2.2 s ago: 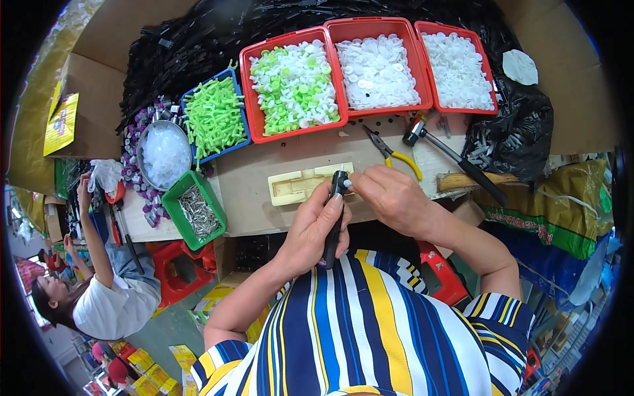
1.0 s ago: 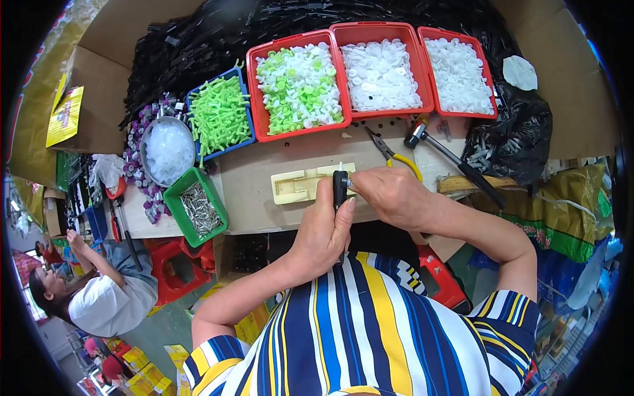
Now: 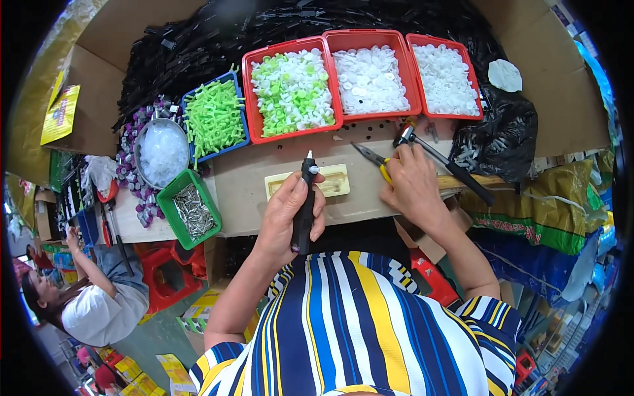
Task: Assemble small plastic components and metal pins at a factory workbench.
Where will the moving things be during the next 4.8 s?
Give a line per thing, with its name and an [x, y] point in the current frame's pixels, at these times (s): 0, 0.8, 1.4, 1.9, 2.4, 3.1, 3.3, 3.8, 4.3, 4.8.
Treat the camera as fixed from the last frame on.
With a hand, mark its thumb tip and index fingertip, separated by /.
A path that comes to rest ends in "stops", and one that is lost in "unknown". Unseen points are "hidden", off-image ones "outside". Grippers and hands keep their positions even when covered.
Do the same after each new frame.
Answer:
black plastic assembly with white tip: [304, 206] [308, 214] [302, 241] [278, 252] [238, 264] [266, 245] [270, 243] [271, 230] [282, 244] [264, 266]
yellow-handled pliers: [381, 163] [359, 183] [373, 198] [355, 187] [372, 161] [313, 226] [319, 225] [324, 216] [343, 220] [348, 202]
left hand: [300, 179]/[322, 180] [300, 184]/[330, 188] [315, 212]/[339, 235] [287, 234]/[307, 246] [247, 271]/[252, 262] [278, 250]/[274, 229] [283, 248]/[278, 225] [281, 236]/[277, 214] [290, 248]/[301, 235] [269, 268]/[275, 263]
right hand: [390, 182]/[395, 174] [377, 191]/[375, 184] [404, 194]/[401, 181] [380, 178]/[370, 171] [392, 166]/[383, 157] [336, 226]/[308, 214] [332, 227]/[318, 215] [339, 225]/[333, 217] [355, 223]/[356, 218] [362, 204]/[351, 198]

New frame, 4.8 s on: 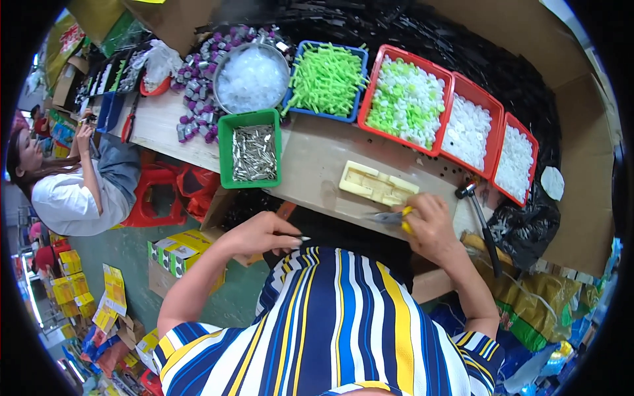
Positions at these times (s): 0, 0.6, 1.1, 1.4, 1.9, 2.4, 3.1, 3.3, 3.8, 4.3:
yellow-handled pliers: [399, 218] [440, 190] [433, 189] [440, 187] stops
black plastic housing half: hidden hidden hidden [396, 172] [377, 181] [382, 183] [377, 181] stops
small white plastic gear: hidden hidden hidden hidden hidden hidden hidden hidden [375, 134] [368, 151]
left hand: [297, 243]/[301, 241] [302, 63]/[305, 56] [300, 30]/[304, 26] [363, 177]/[381, 161] [367, 205]/[377, 186] [370, 206]/[380, 188] [330, 184]/[337, 171] [266, 156]/[265, 147] [260, 153]/[258, 149] [255, 146]/[253, 142]
right hand: [409, 226]/[406, 216] [438, 208]/[446, 195] [432, 211]/[442, 193] [406, 195]/[411, 172] [401, 208]/[399, 196] [405, 198]/[402, 186] [398, 112]/[393, 106] [402, 110]/[401, 104] [386, 137]/[384, 128] [379, 151]/[377, 144]

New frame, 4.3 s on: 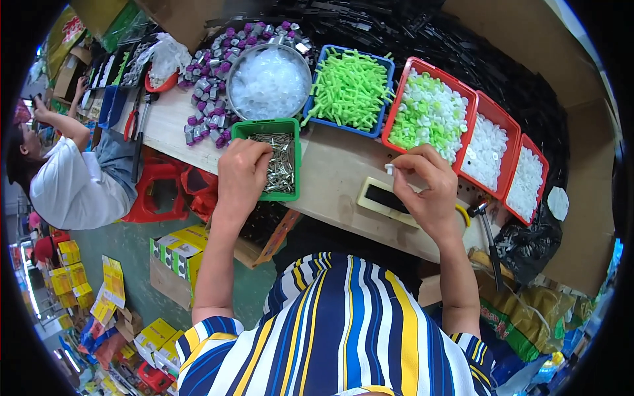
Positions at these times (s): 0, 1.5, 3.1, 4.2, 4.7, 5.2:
small white plastic gear: [389, 169] [369, 190] [381, 193] [388, 188] [389, 190] [384, 207]
thin metal pin: hidden [363, 198] [374, 196] [379, 195] [381, 195] [384, 206]
left hand: [269, 155]/[268, 151] [352, 208]/[357, 198] [368, 200]/[363, 182] [372, 199]/[366, 182] [373, 198]/[369, 183] [381, 217]/[389, 195]
right hand: [400, 170]/[399, 163] [377, 196]/[383, 192] [389, 196]/[394, 195] [392, 193]/[399, 195] [395, 196]/[401, 195] [389, 211]/[394, 204]

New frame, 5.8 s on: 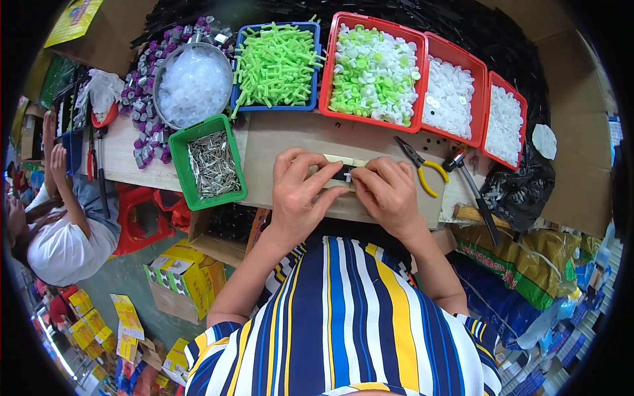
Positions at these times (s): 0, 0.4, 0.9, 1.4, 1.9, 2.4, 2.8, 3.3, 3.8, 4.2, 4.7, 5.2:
small white plastic gear: [349, 177] [349, 174] [380, 148] [383, 151] hidden hidden hidden hidden hidden hidden hidden hidden
handful of purple and silver motors: hidden hidden hidden [155, 144] [164, 142] [158, 137] [154, 138] [124, 140] [257, 127] [276, 144] stops
left hand: [339, 190]/[338, 163] [330, 187]/[326, 163] [257, 170]/[251, 152] [159, 152]/[132, 134] [178, 154]/[142, 127] [153, 145]/[140, 136] [129, 144]/[135, 129] [103, 152]/[104, 133] [208, 123]/[224, 105] [239, 131]/[251, 106] [299, 181]/[299, 164] [299, 175]/[294, 150]
right hand: [358, 182]/[356, 173] [359, 180]/[359, 173] [391, 152]/[389, 145] [401, 150]/[397, 139] [183, 167]/[157, 152] [163, 138]/[152, 126] [158, 150]/[139, 131] [122, 150]/[106, 142] [256, 142]/[228, 109] [293, 151]/[269, 120] [307, 143]/[309, 128] [304, 144]/[302, 128]

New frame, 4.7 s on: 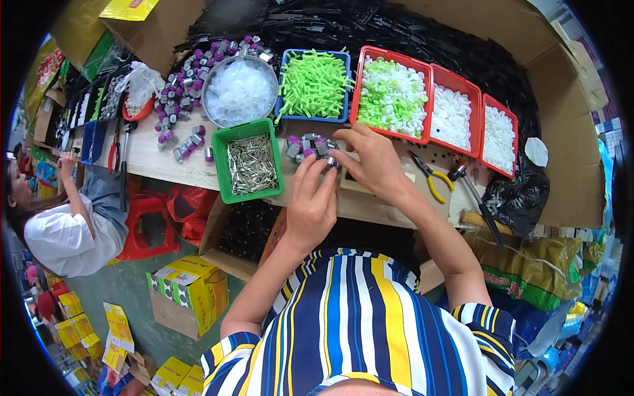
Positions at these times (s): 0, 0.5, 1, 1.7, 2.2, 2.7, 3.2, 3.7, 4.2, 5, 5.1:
small white plastic gear: hidden hidden hidden hidden [397, 161] [395, 164] [390, 167] [368, 180] stops
small purple and silver motor: hidden [342, 144] [350, 172] [356, 175] stops
left hand: [328, 186]/[331, 169] [328, 181]/[327, 157] [338, 171]/[343, 164] [348, 192]/[351, 175] [347, 191]/[356, 175] [348, 192]/[354, 176] [348, 193]/[353, 176] [357, 202]/[365, 186] [357, 203]/[368, 187] stops
right hand: [337, 153]/[339, 140] [339, 148]/[337, 137] [357, 186]/[359, 167] [363, 185]/[366, 172] [416, 166]/[418, 155] [401, 166]/[401, 162] [397, 172]/[397, 166] [378, 182]/[377, 175] stops

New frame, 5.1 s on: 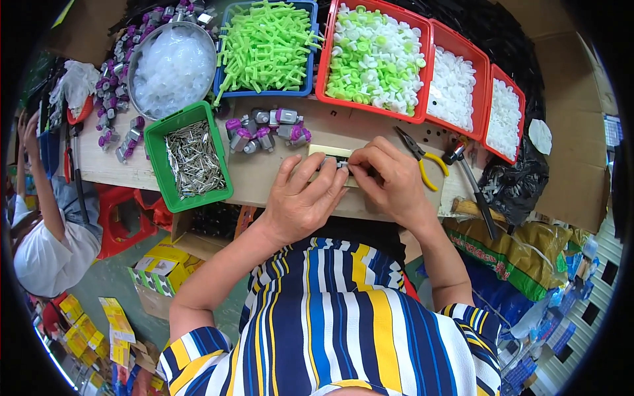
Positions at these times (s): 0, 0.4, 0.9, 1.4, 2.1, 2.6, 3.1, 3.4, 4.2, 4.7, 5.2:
flat white plastic gear: hidden hidden hidden hidden hidden [403, 127] [321, 161] [320, 165] [317, 175] stops
left hand: [335, 189]/[343, 170] [334, 189]/[341, 170] [305, 179]/[308, 159] [219, 153]/[215, 141] [195, 159]/[190, 153] [187, 154]/[184, 152] [184, 158]/[176, 161] [211, 163]/[200, 164] [311, 189]/[305, 190] [311, 190]/[306, 190] [316, 181]/[310, 182]
right hand: [355, 169]/[357, 161] [406, 140]/[408, 134] [433, 90]/[433, 83] [441, 88]/[441, 82] [438, 104]/[440, 99] [410, 131]/[412, 124] [330, 161]/[329, 157] [328, 167]/[324, 163] [325, 178]/[324, 173] [326, 182]/[326, 175] [330, 187]/[330, 181]

